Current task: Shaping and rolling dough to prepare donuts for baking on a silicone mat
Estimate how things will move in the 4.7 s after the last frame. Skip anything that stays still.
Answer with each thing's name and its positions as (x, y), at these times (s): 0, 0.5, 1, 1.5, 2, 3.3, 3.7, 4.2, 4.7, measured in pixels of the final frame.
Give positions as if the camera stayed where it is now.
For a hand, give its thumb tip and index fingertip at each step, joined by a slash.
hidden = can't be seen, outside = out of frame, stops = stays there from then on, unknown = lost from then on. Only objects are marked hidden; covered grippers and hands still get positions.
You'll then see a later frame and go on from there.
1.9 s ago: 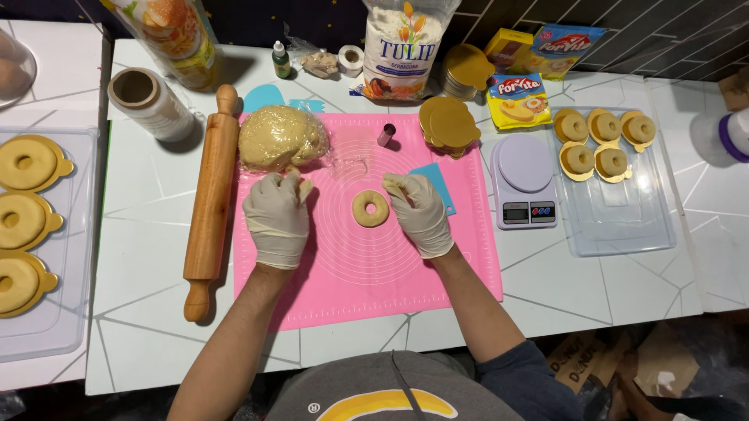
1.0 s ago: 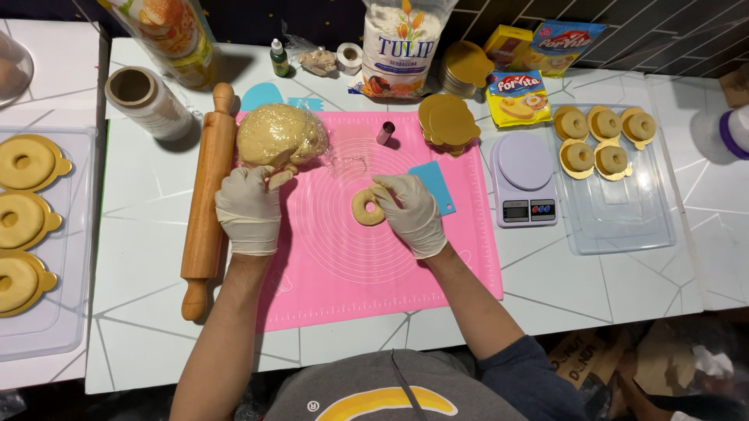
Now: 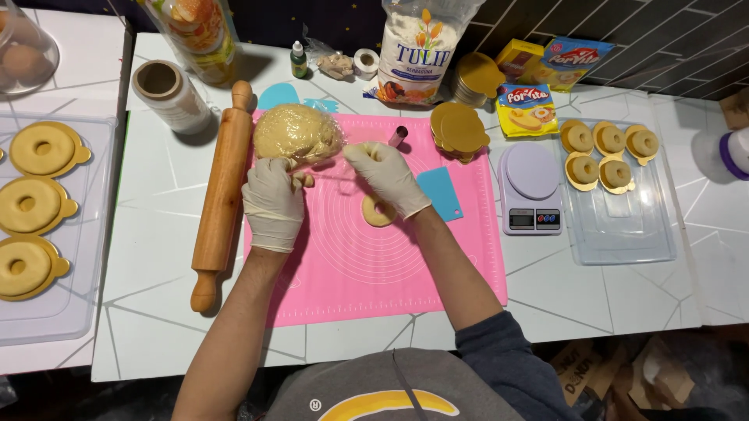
left hand: (304, 176)/(287, 172) (310, 167)/(289, 141) (346, 189)/(336, 181) (370, 204)/(364, 191) (366, 203)/(363, 198) (376, 202)/(375, 192) (338, 179)/(341, 165) (349, 189)/(360, 171) (344, 182)/(333, 161)
right hand: (349, 147)/(356, 156) (346, 163)/(351, 171) (413, 163)/(417, 176) (417, 171)/(387, 183) (414, 185)/(376, 198) (402, 191)/(370, 185) (389, 200)/(401, 156) (391, 194)/(386, 170) (464, 134)/(510, 123)

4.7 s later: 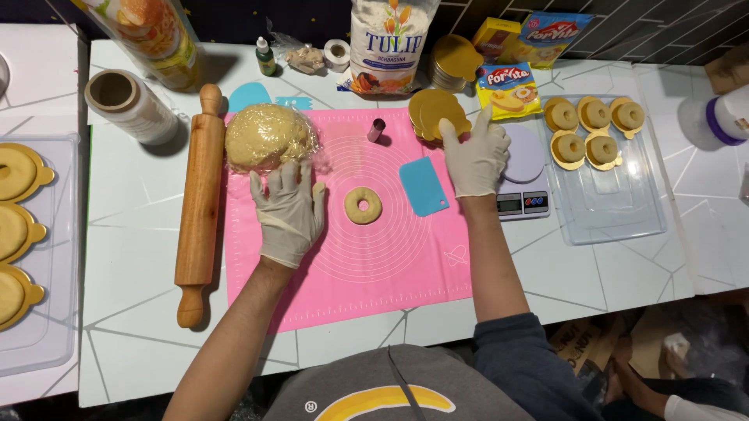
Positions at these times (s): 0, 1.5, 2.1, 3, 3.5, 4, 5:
dough ring: (363, 206) (359, 207) (365, 208) (348, 203) (329, 191) stops
round gold cake board: (442, 115) (308, 178) (324, 179) (343, 200) (328, 190) stops
left hand: (320, 184)/(307, 163) (296, 171)/(302, 163) (307, 181)/(315, 172) (341, 189)/(340, 183) (302, 174)/(308, 178) (302, 182)/(307, 189) (319, 175)/(318, 173)
right hand: (442, 124)/(489, 108) (353, 201)/(358, 188) (350, 212)/(356, 203) (366, 180)/(376, 178) (404, 160)/(397, 168) (394, 159)/(392, 161) (414, 151)/(402, 143)

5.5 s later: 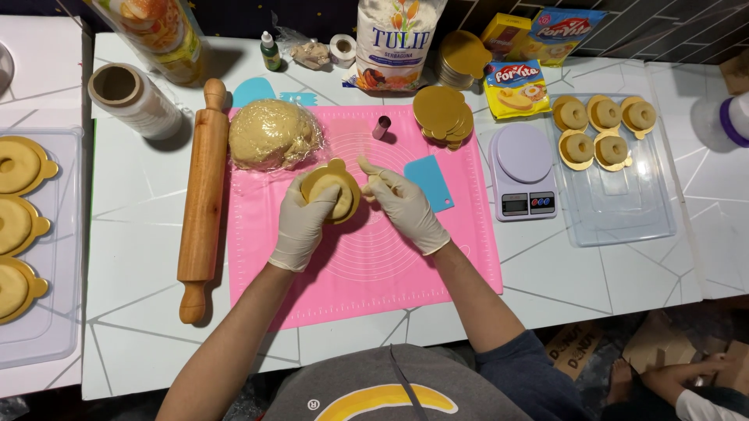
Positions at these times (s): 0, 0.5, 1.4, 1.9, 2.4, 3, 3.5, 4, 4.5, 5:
dough ring: (332, 196) (346, 194) (676, 160) (650, 156) stops
round gold cake board: (330, 194) (343, 191) (673, 160) (650, 157) stops
blue dough scraper: (429, 184) (429, 184) (429, 184) (429, 184) (429, 184) (429, 184) (423, 182) (401, 196) (425, 187) (425, 183)
left hand: (339, 184)/(321, 171) (295, 173)/(330, 164) (329, 175)/(331, 193) (329, 176)/(330, 192) (328, 178)/(335, 190) (308, 177)/(272, 142) (282, 156)/(267, 157) (300, 152)/(288, 149) (258, 120)/(247, 111) (324, 167)/(284, 159)
right hand: (366, 185)/(362, 166) (369, 189)/(364, 184) (670, 179)/(674, 176) (656, 177)/(655, 177) (679, 167)/(676, 154) (385, 196)/(408, 173) (409, 188)/(436, 184) (405, 189)/(413, 181) (431, 175)/(445, 155) (431, 176)/(443, 156)

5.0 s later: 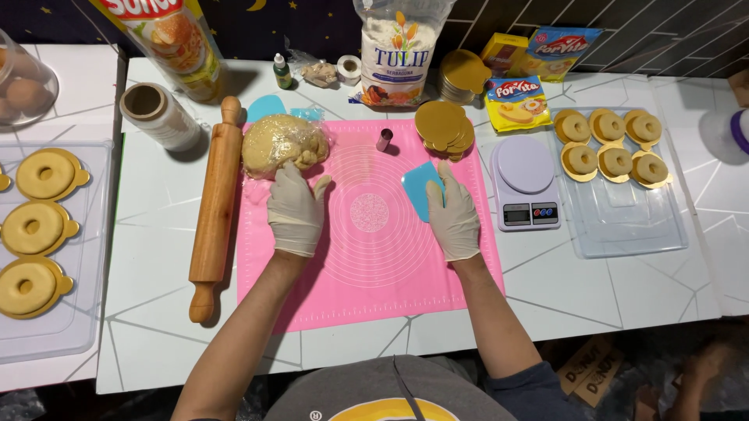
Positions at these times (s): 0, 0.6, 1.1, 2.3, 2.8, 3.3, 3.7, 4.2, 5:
small dough piece: hidden (311, 168) (310, 175) (378, 225) (369, 220) (362, 212) (362, 212) (365, 211) (360, 206)
left hand: (329, 176)/(291, 169) (326, 182)/(313, 174) (330, 179)/(303, 187) (380, 233)/(372, 221) (386, 228)/(376, 206) (368, 210)/(363, 195) (368, 210)/(363, 195) (368, 209)/(365, 197) (416, 288)/(395, 288)
right hand: (431, 185)/(443, 165) (431, 188)/(442, 169) (431, 189)/(441, 169) (371, 231)/(378, 201) (376, 231)/(384, 192) (540, 225)/(542, 206) (537, 224)/(535, 210) (496, 205)/(504, 189) (413, 177)/(425, 136)

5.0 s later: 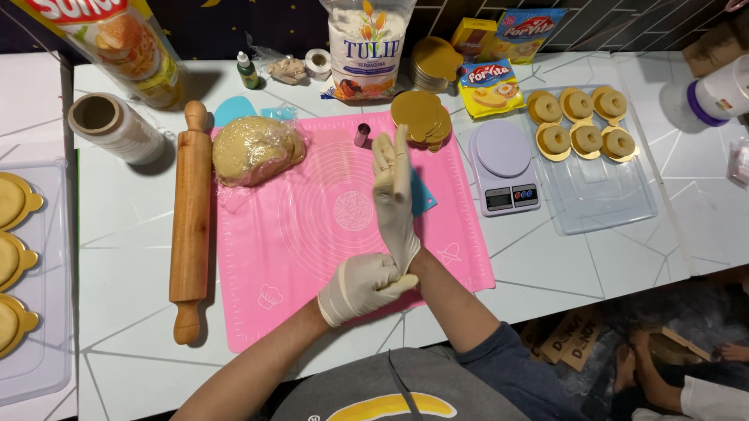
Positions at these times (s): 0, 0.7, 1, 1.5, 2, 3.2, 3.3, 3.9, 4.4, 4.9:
blue dough scraper: (421, 194) (421, 194) (421, 194) (421, 194) (421, 194) (403, 186) (401, 184) (376, 200) stops
small dough piece: (341, 206) (336, 203) (329, 201) (387, 170) (508, 144) stops
left hand: (405, 284)/(385, 287) (335, 209)/(336, 182) (330, 201)/(316, 180) (313, 193)/(319, 178) (320, 195)/(320, 178) (256, 179)/(250, 163) (240, 171)/(223, 159) (272, 154)/(257, 160) (199, 101)/(192, 101) (257, 168)/(236, 175)
right hand: (394, 174)/(401, 130) (365, 206)/(359, 162) (332, 228)/(334, 183) (376, 183)/(389, 152) (501, 143)/(515, 129) (385, 202)/(427, 174) (386, 200)/(420, 181) (380, 197)/(392, 194) stops

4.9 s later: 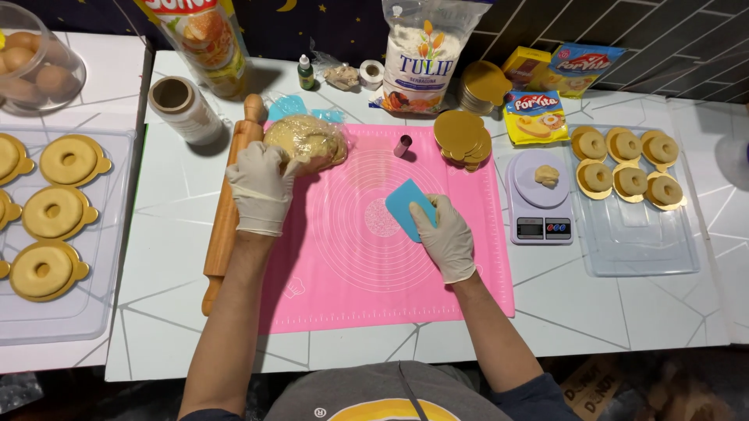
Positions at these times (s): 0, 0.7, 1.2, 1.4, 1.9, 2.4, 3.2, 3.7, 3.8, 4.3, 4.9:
blue dough scraper: (410, 208) (393, 204) (363, 195) (366, 189) (362, 193) (358, 195) (298, 142) (287, 151) (295, 152) (296, 161) (315, 158)
left hand: (303, 161)/(283, 165) (286, 149)/(268, 147) (277, 140)/(267, 141) (274, 121)/(268, 124) (292, 166)/(280, 149) (276, 129)/(270, 132) (248, 138)/(231, 118) (284, 160)/(283, 136) (289, 159)/(294, 148) (283, 164)/(283, 171) (309, 166)/(299, 157)
right hand: (413, 207)/(423, 205) (406, 198)/(409, 195) (379, 191)/(375, 187) (373, 193)/(378, 184) (367, 198)/(372, 189) (365, 200)/(370, 190) (332, 159)/(318, 133) (316, 158)/(298, 145) (323, 157)/(296, 147) (306, 174)/(296, 159) (368, 212)/(364, 176)

